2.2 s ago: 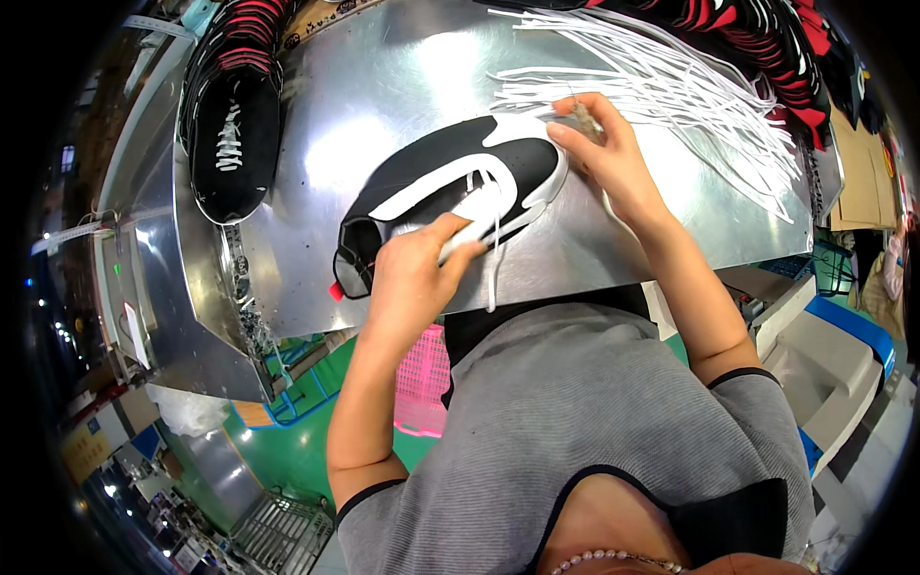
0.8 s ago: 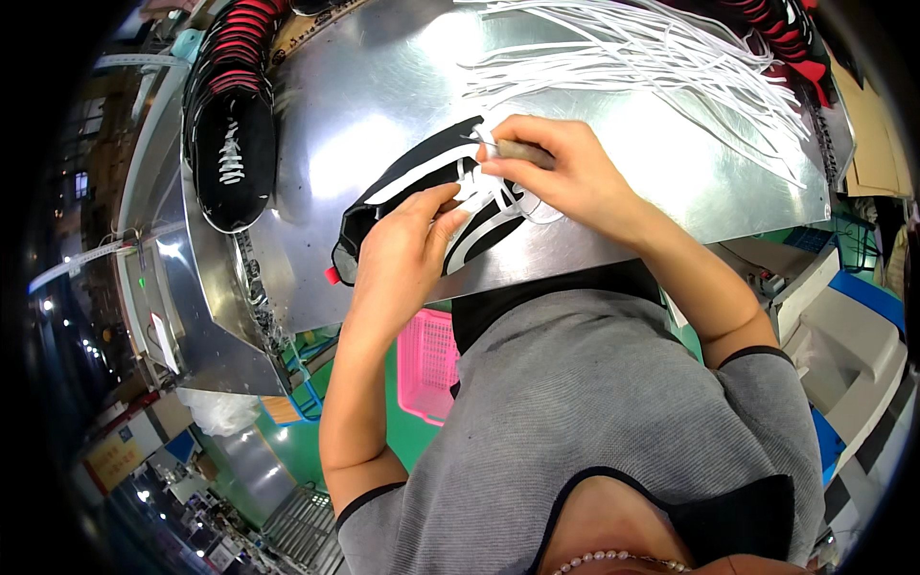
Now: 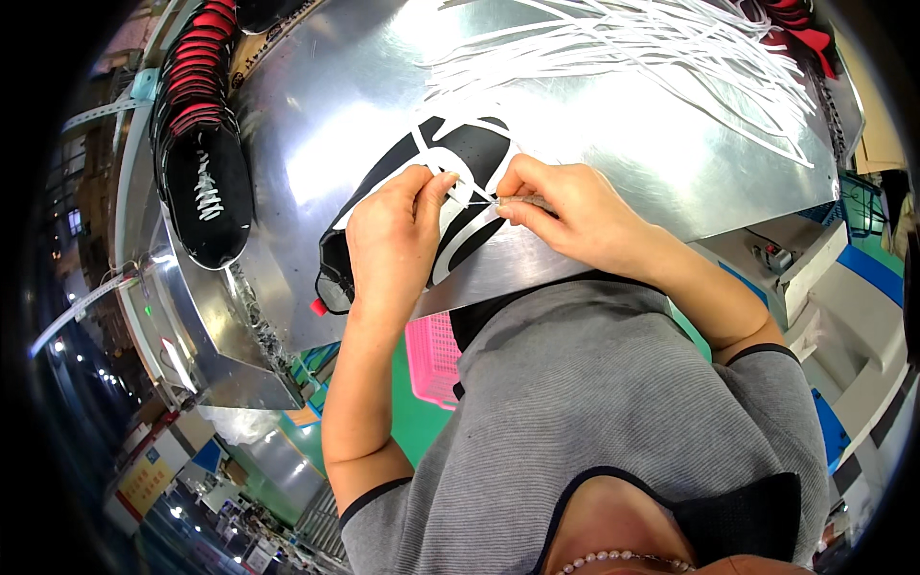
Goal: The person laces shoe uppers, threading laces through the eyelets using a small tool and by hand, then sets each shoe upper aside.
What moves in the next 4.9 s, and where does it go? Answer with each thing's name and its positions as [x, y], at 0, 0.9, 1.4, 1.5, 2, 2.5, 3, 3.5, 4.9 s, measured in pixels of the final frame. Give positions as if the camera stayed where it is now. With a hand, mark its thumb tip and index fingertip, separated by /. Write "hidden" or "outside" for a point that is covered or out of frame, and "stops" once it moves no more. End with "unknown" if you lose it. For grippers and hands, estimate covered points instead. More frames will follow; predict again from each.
black and white shoe upper: [428, 201] [414, 226] [415, 217] [416, 213] [432, 218] [431, 219] [441, 195] [422, 203] [432, 215]
white shoelace: [448, 175] [485, 193] [489, 261] [487, 249] [486, 237] [455, 237] [348, 235] [498, 205] [500, 237]
small lacing awl: [520, 203] [644, 125] [552, 156] [551, 157] [559, 147] [564, 158] [586, 128] [576, 146] [506, 188]
left hand: [451, 176]/[430, 203] [450, 278]/[465, 252] [468, 238]/[471, 240] [451, 228]/[452, 229] [445, 219]/[454, 216] [377, 239]/[373, 240] [243, 325]/[241, 322] [432, 195]/[428, 189] [460, 197]/[459, 199]
right hand: [504, 210]/[514, 198] [594, 159]/[595, 142] [504, 192]/[525, 139] [507, 184]/[527, 138] [514, 184]/[526, 136] [513, 188]/[529, 151] [544, 138]/[565, 132] [530, 162]/[532, 151] [494, 202]/[496, 182]

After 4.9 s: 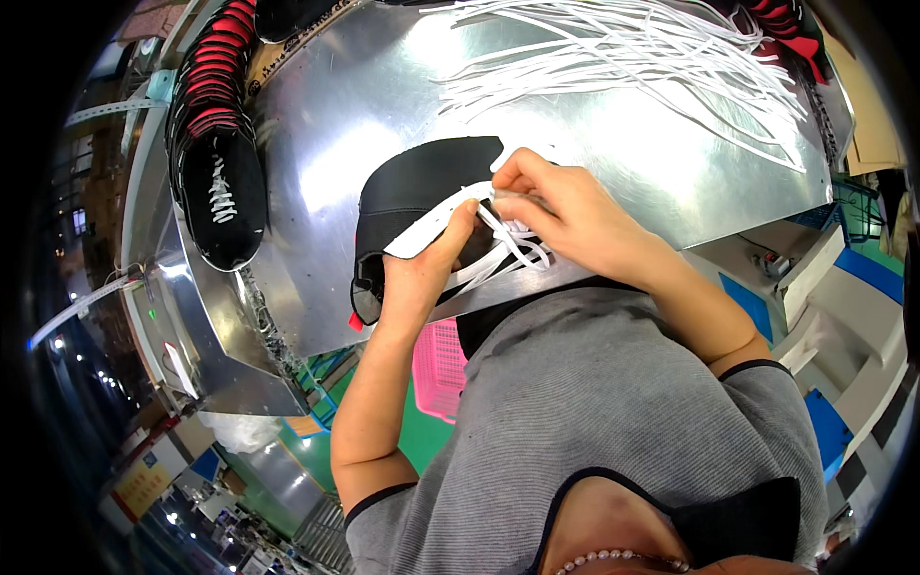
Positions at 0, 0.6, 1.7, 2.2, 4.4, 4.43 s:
black and white shoe upper: [443, 223] [447, 220] [443, 223] [459, 212] [443, 240] [443, 239]
white shoelace: [506, 244] [513, 236] [481, 215] [481, 216] [490, 275] [491, 275]
small lacing awl: [512, 197] hidden [484, 131] [509, 246] [485, 228] [485, 228]
left hand: [469, 206]/[468, 209] [467, 209]/[468, 244] [478, 269]/[466, 267] [473, 247]/[452, 236] [455, 240]/[422, 215] [455, 240]/[422, 214]
right hand: [501, 210]/[503, 192] [504, 184]/[513, 178] [487, 140]/[486, 128] [517, 248]/[515, 229] [486, 234]/[488, 218] [486, 234]/[489, 218]

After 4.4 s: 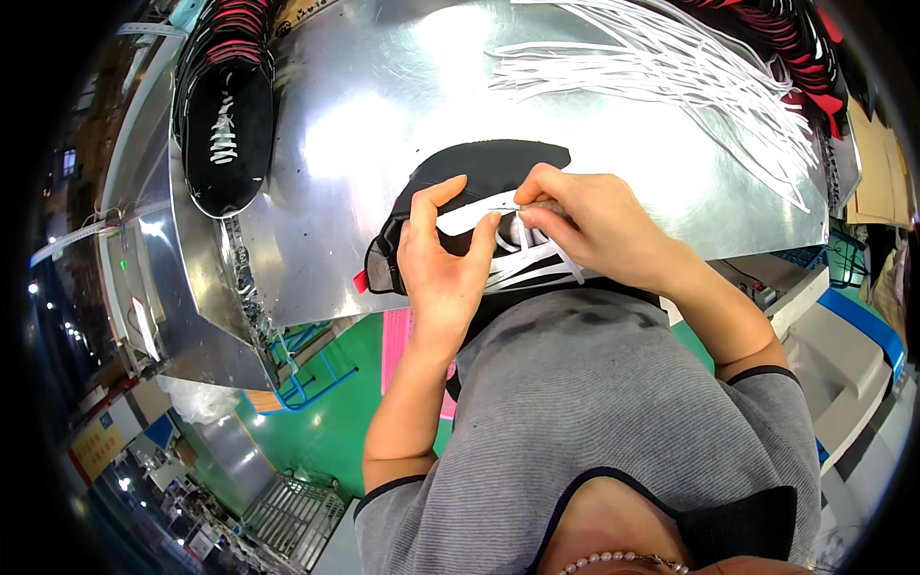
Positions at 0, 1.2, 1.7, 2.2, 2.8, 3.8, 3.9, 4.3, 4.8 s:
black and white shoe upper: [474, 213] [492, 188] [513, 173] [506, 169] [508, 168] [515, 184] [503, 182] [488, 190] [509, 189]
white shoelace: [526, 256] [531, 193] [555, 203] [553, 185] [554, 160] [550, 179] [541, 187] [538, 229] [583, 201]
small lacing awl: [529, 207] [579, 223] [587, 215] [596, 196] [597, 186] [563, 216] hidden hidden hidden
left hand: [485, 216]/[458, 181] [516, 233]/[506, 208] [534, 228]/[535, 213] [517, 202]/[516, 187] [537, 205]/[516, 188] [540, 220]/[528, 210] [528, 224]/[518, 219] [517, 234]/[522, 232] [525, 236]/[523, 220]
right hand: [529, 213]/[534, 197] [566, 231]/[574, 220] [557, 226]/[560, 228] [569, 202]/[572, 198] [585, 195]/[592, 181] [576, 221]/[584, 201] [629, 217]/[634, 197] [554, 215]/[554, 199] unknown

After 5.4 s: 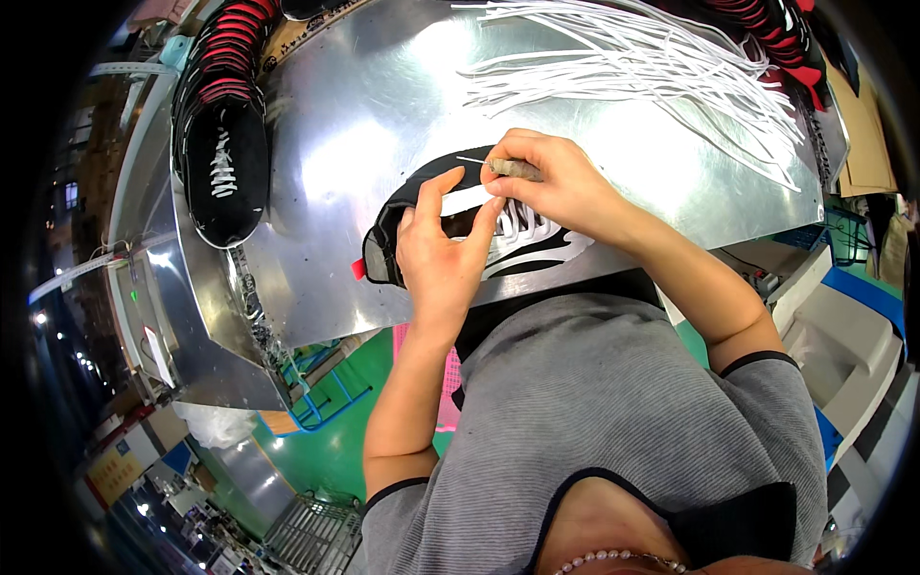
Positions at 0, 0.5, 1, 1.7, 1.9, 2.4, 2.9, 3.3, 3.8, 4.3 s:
black and white shoe upper: [471, 216] [479, 206] [483, 211] [478, 197] [482, 194] [488, 191] [512, 172] [509, 167] [503, 173] [511, 169]
white shoelace: [517, 223] [518, 222] [525, 227] [514, 200] [516, 202] [501, 211] [516, 185] [533, 182] [530, 164] [536, 158]
small lacing awl: [510, 168] [522, 194] [529, 197] [548, 143] [526, 165] [517, 210] [552, 218] [577, 225] [555, 192] [567, 217]
left hand: [498, 203]/[460, 177] [489, 210]/[457, 178] [493, 211]/[458, 179] [490, 207]/[454, 169] [493, 196]/[449, 156] [493, 214]/[463, 172] [488, 158]/[470, 138] [489, 224]/[478, 191] [517, 215]/[498, 203] [519, 212]/[502, 193]
right hand: [495, 181]/[497, 176] [525, 199]/[533, 189] [533, 204]/[541, 193] [534, 164]/[533, 150] [511, 177]/[514, 158] [513, 211]/[508, 201] [522, 304]/[515, 298] [548, 233]/[544, 217] [516, 198]/[522, 198] [556, 222]/[564, 214]

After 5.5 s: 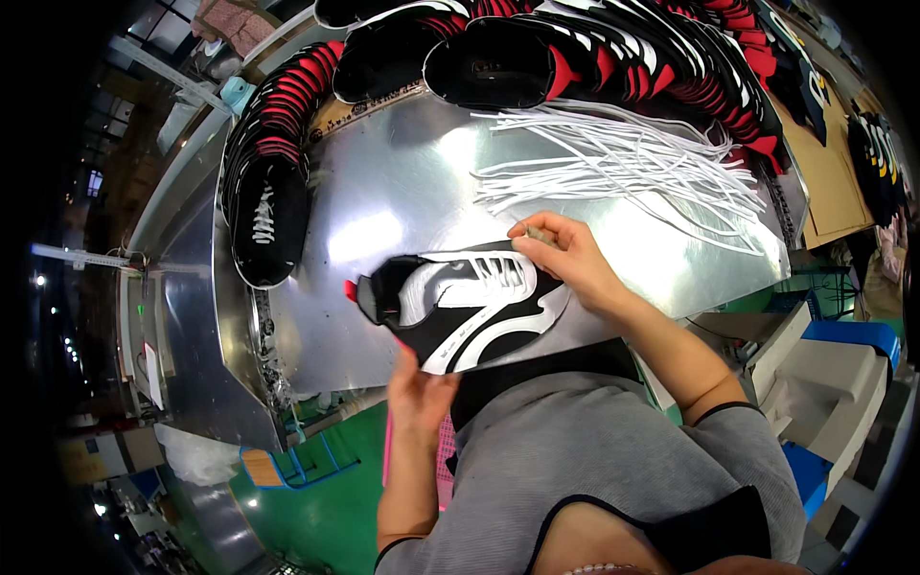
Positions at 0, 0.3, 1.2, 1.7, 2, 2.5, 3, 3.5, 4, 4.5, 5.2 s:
black and white shoe upper: [463, 302] [276, 246] [280, 222] stops
white shoelace: [493, 270] [268, 194] [278, 221] stops
small lacing awl: [536, 234] [556, 227] [712, 176] [597, 248] [522, 239] [527, 241] [529, 263] [530, 272] [539, 235] [546, 201] [497, 277]
black and white shoe upper: [496, 65] [496, 65] [501, 65] [470, 277] [458, 281] [466, 260] [457, 265] [449, 278] [446, 292] [445, 263] [406, 220]
white shoelace: hidden hidden [720, 209] [596, 225] [532, 247] [508, 278] [524, 305] [514, 309] [513, 320] [536, 313] [452, 262]
left hand: [397, 345]/[408, 314] [302, 267]/[283, 255] [564, 80]/[539, 71] [382, 313]/[391, 284] [362, 311]/[354, 288] [472, 230]/[506, 250] [484, 256]/[492, 254] [486, 271]/[490, 272] [481, 278]/[490, 274] [482, 305]/[463, 278] [420, 267]/[410, 254]
right hand: [527, 237]/[515, 230] [531, 173]/[528, 159] [670, 227]/[656, 193] [575, 256]/[568, 263] [499, 240]/[496, 243] [503, 243]/[501, 248] [502, 269]/[504, 274] [522, 272]/[525, 268] [495, 270]/[499, 255] [515, 221]/[522, 203] [475, 294]/[477, 286]

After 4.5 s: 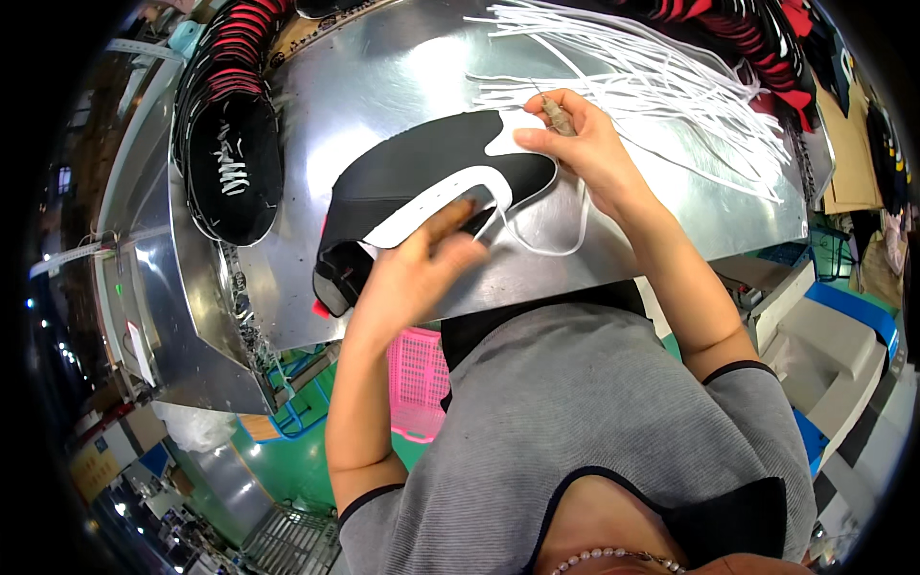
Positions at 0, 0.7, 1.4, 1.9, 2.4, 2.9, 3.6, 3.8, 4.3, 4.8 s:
small lacing awl: [556, 116] [496, 208] [591, 200] [556, 127] [543, 214] [566, 187] [598, 149] [593, 145] [597, 150] [630, 159]
black and white shoe upper: [431, 194] [378, 145] [464, 183] [470, 194] [468, 192] [473, 195] [457, 187] [457, 187] [473, 193] [503, 193]
white shoelace: [543, 250] [440, 192] [566, 217] [525, 162] [502, 177] [505, 160] [535, 270] [536, 261] [533, 257] [322, 243]
left hand: [479, 243]/[452, 209] [399, 201]/[386, 186] [492, 217]/[483, 202] [512, 205]/[496, 206] [505, 200]/[491, 201] [502, 205]/[513, 190] [505, 213]/[506, 223] [485, 195]/[480, 189] [488, 195]/[489, 195] [185, 300]/[184, 302]
right hand: [518, 139]/[525, 118] [471, 229]/[472, 219] [555, 218]/[559, 209] [528, 138]/[529, 124] [544, 219]/[551, 212] [532, 211]/[537, 189] [554, 169]/[569, 128] [553, 154]/[566, 130] [564, 159]/[575, 147] [603, 166]/[599, 152]

